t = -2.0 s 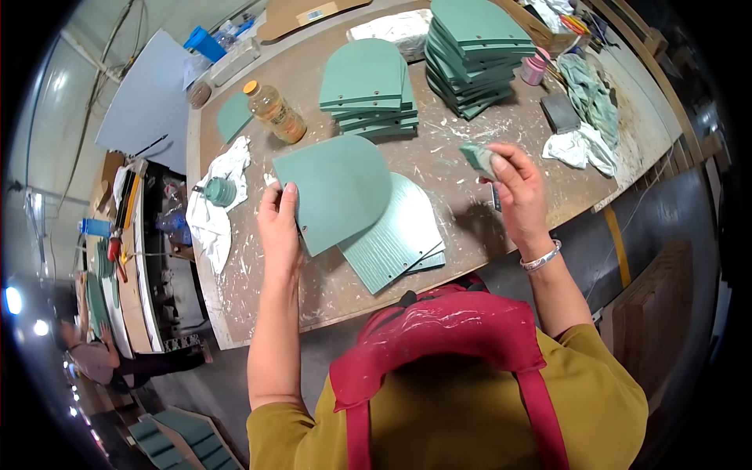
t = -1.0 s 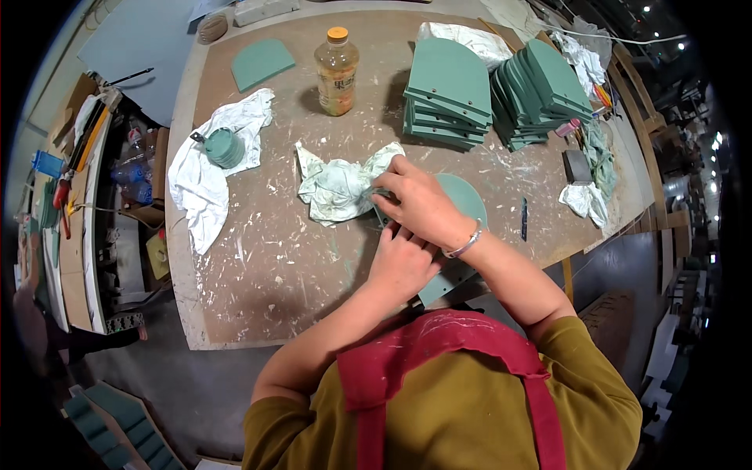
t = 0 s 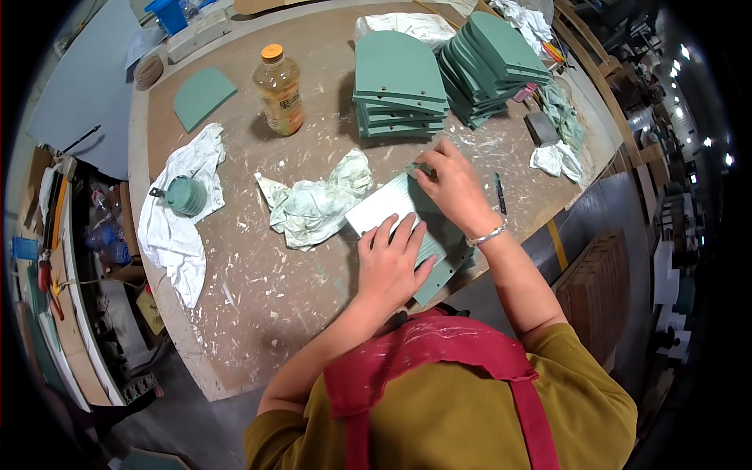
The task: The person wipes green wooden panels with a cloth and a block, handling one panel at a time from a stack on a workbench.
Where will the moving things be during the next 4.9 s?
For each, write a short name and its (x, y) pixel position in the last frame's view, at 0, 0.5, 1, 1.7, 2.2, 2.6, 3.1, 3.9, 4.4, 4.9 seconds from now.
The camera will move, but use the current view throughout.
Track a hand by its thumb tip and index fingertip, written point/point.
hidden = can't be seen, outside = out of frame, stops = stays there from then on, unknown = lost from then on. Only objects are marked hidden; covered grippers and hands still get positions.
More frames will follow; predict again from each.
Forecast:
green arched wooden panel: (402, 226) (402, 226) (408, 219) (412, 220) (417, 218) (417, 218) (414, 221) (424, 236) stops
small green sanding block: (419, 172) (435, 173) (457, 170) (454, 185) (453, 188) (471, 222) (467, 211) (458, 184) (467, 221) (464, 208)
left hand: (429, 259)/(421, 227) (423, 259)/(419, 226) (404, 251)/(412, 222) (389, 251)/(398, 219) (387, 251)/(394, 219) (386, 247)/(388, 214) (414, 290)/(412, 233) (420, 277)/(425, 233) (423, 270)/(424, 225) unknown
right hand: (418, 171)/(422, 164) (435, 175)/(441, 171) (463, 174)/(459, 162) (464, 191)/(452, 172) (462, 195)/(451, 178) (482, 225)/(473, 205) (476, 219)/(463, 202) (465, 193)/(457, 175) (477, 228)/(466, 214) (472, 209)/(459, 197)

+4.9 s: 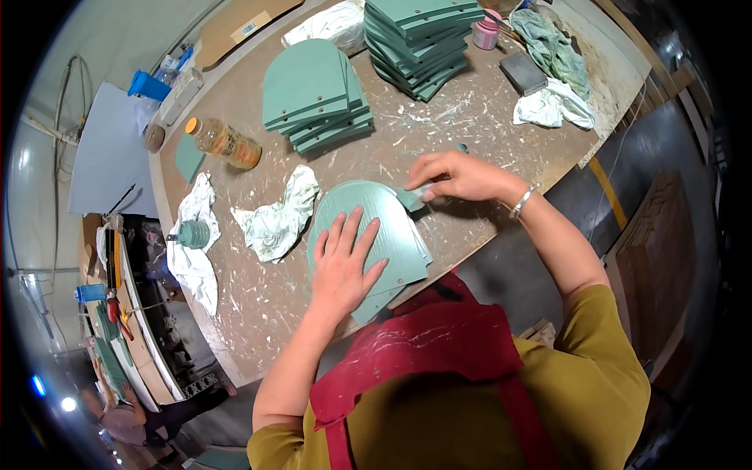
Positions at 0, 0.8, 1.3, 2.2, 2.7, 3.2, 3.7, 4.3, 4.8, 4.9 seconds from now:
green arched wooden panel: (368, 236) (368, 236) (368, 236) (374, 218) (375, 224) stops
small green sanding block: (414, 197) (440, 276) (427, 291) (381, 303) (364, 314) (358, 286) (380, 280) (444, 243) (460, 247) (469, 227)
right hand: (423, 197)/(405, 186) (453, 288)/(443, 270) (430, 306)/(432, 287) (385, 312)/(377, 292) (369, 324)/(365, 305) (366, 302)/(360, 287) (387, 295)/(382, 280) (458, 252)/(446, 238) (475, 258)/(463, 239) (480, 241)/(473, 214)

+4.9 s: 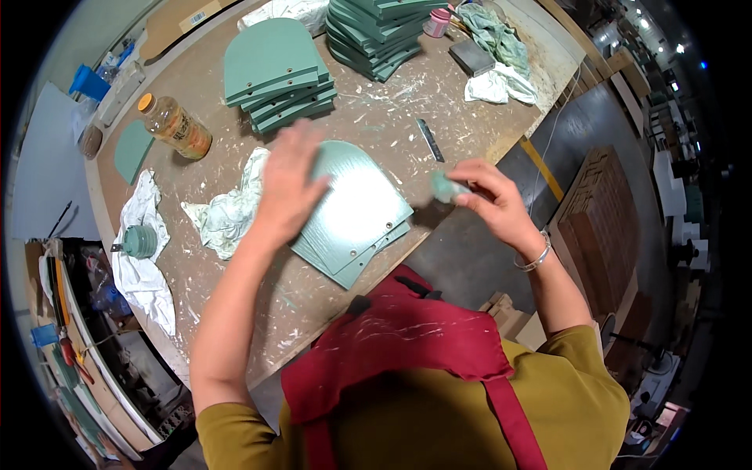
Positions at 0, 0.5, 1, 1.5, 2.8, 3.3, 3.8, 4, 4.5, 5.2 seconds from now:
small green sanding block: (447, 187) (357, 118) (314, 141) (315, 146) (306, 266) (303, 266) (296, 269) (294, 273) (290, 272) (393, 184)
crumpled green-stained white cloth: (230, 211) (303, 170) (339, 241) (271, 235) (311, 139) (342, 138) (372, 188) (376, 181) (343, 135) (243, 211)
left hand: (327, 177)/(317, 132) (319, 214)/(315, 191) (369, 281)/(384, 263) (291, 261)/(289, 233) (327, 119)/(309, 123) (360, 118)/(340, 117) (414, 208)/(398, 192) (429, 201)/(413, 189) (369, 124)/(352, 120) (294, 160)/(292, 157)
right hand: (460, 198)/(450, 175) (373, 113)/(359, 108) (325, 135)/(313, 133) (326, 140)/(313, 137) (309, 276)/(296, 261) (307, 277)/(294, 262) (299, 281)/(286, 261) (299, 282)/(286, 260) (294, 285)/(287, 264) (404, 189)/(390, 172)

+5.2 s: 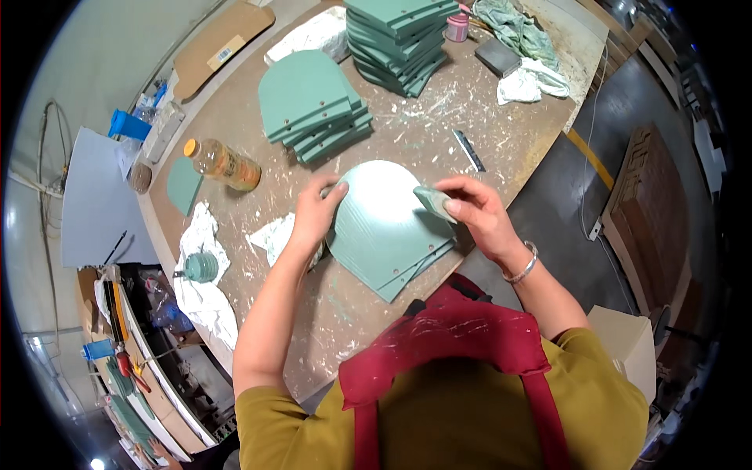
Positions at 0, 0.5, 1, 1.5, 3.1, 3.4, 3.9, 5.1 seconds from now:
green arched wooden panel: (385, 221) (297, 92) stops
green arched wooden panel: (398, 281) (398, 281) (398, 281) (397, 222) stops
small green sanding block: (436, 203) (451, 206) (449, 184) (449, 169) (337, 235) (338, 247) (336, 233) (343, 232)
left hand: (344, 184)/(341, 180) (260, 51)/(263, 56) (305, 233)/(292, 220) (379, 238)/(350, 209) (464, 235)/(431, 198) stops
right hand: (446, 208)/(433, 191) (461, 208)/(450, 191) (464, 181)/(449, 175) (464, 168)/(450, 165) (355, 236)/(349, 242) (359, 243)/(352, 246) (354, 235)/(346, 232) (361, 233)/(357, 230)

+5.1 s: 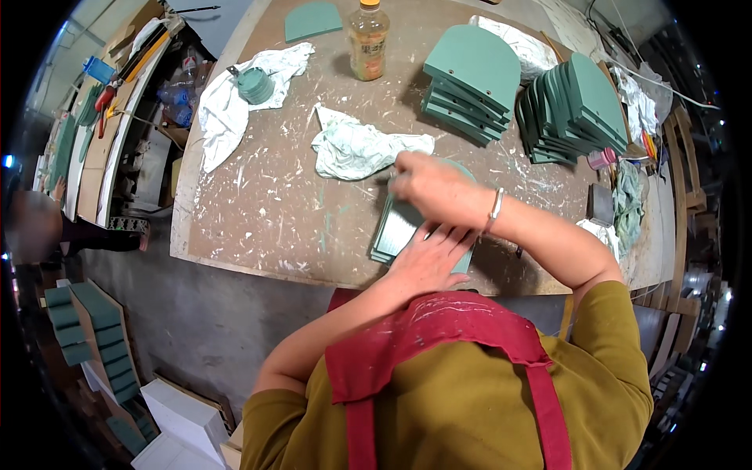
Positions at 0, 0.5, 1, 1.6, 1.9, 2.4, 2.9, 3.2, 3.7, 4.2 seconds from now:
small green sanding block: (397, 183) (381, 229) (397, 180) (397, 178) (407, 164) (437, 159) (471, 174) (488, 204) (472, 249) (472, 247)
left hand: (466, 279)/(473, 231) (469, 282)/(466, 233) (467, 278)/(473, 229) (469, 258)/(477, 221) (469, 256)/(477, 220) (468, 256)/(477, 220) (462, 250)/(466, 218) (452, 243)/(457, 218) (434, 226)/(444, 191) (432, 224)/(449, 188)
right hand: (409, 199)/(408, 194) (391, 242)/(389, 234) (405, 195)/(397, 184) (407, 191)/(399, 179) (416, 175)/(411, 167) (438, 160)/(438, 152) (475, 176)/(477, 171) (495, 208)/(495, 200) (473, 260)/(477, 245) (472, 260)/(477, 242)

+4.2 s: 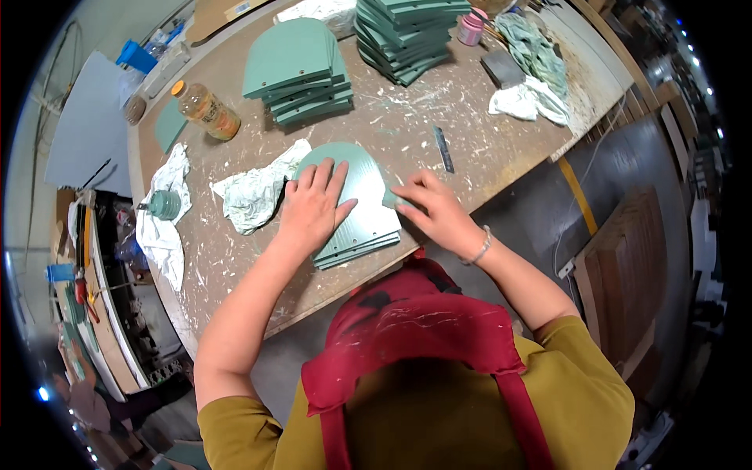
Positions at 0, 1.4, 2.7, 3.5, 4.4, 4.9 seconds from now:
small green sanding block: (394, 199) (424, 222) (301, 205) (333, 168) (345, 191) (333, 201)
crumpled green-stained white cloth: (255, 192) (255, 192) (300, 295) (296, 291) (297, 175) (307, 151)
left hand: (350, 206)/(341, 167) (357, 198)/(361, 164) (336, 296)/(338, 256) (301, 281)/(308, 260) (305, 164)/(293, 150) (316, 135)/(309, 132)
right hand: (402, 209)/(395, 191) (426, 238)/(428, 223) (319, 223)/(313, 215) (338, 171)/(334, 163) (353, 189)/(345, 184) (338, 205)/(331, 194)

